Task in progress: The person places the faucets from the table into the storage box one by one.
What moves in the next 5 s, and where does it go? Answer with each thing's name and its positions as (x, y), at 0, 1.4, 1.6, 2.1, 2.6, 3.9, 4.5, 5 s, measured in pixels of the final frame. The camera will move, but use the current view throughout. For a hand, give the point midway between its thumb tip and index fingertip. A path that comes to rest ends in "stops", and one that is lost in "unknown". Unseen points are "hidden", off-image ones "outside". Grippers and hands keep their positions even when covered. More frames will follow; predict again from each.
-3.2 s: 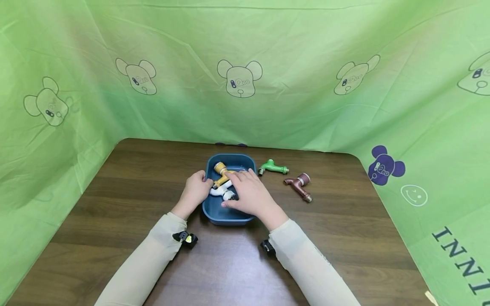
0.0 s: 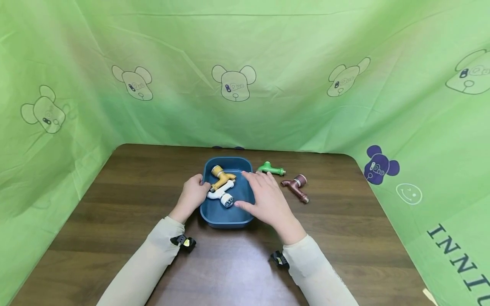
right hand: (252, 188) (266, 178) (267, 178) (271, 176) (274, 176) (279, 171) stops

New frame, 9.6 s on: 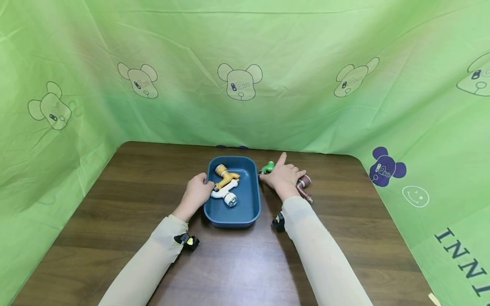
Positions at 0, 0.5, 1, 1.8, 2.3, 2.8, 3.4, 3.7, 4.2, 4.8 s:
green faucet: (271, 167) (272, 166) (273, 167) (273, 166) (273, 165) (272, 163) (270, 163) (268, 163) (264, 164) (259, 165)
right hand: (285, 163) (287, 163) (286, 165) (286, 163) (286, 163) (285, 162) (283, 162) (281, 162) (278, 164) (273, 165)

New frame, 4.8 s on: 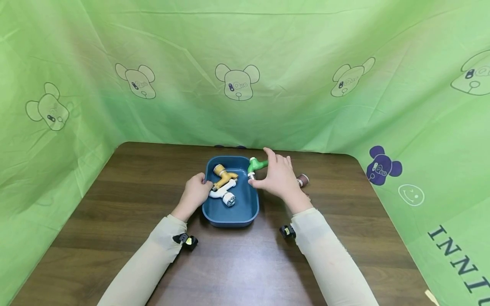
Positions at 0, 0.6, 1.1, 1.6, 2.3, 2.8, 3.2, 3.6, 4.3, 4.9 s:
green faucet: (256, 165) (252, 166) (249, 167) (246, 170) (242, 172) (240, 174) (239, 173) (238, 175) (236, 177) (235, 178)
right hand: (270, 165) (266, 165) (262, 167) (259, 169) (256, 172) (253, 173) (252, 172) (251, 174) (249, 176) (248, 178)

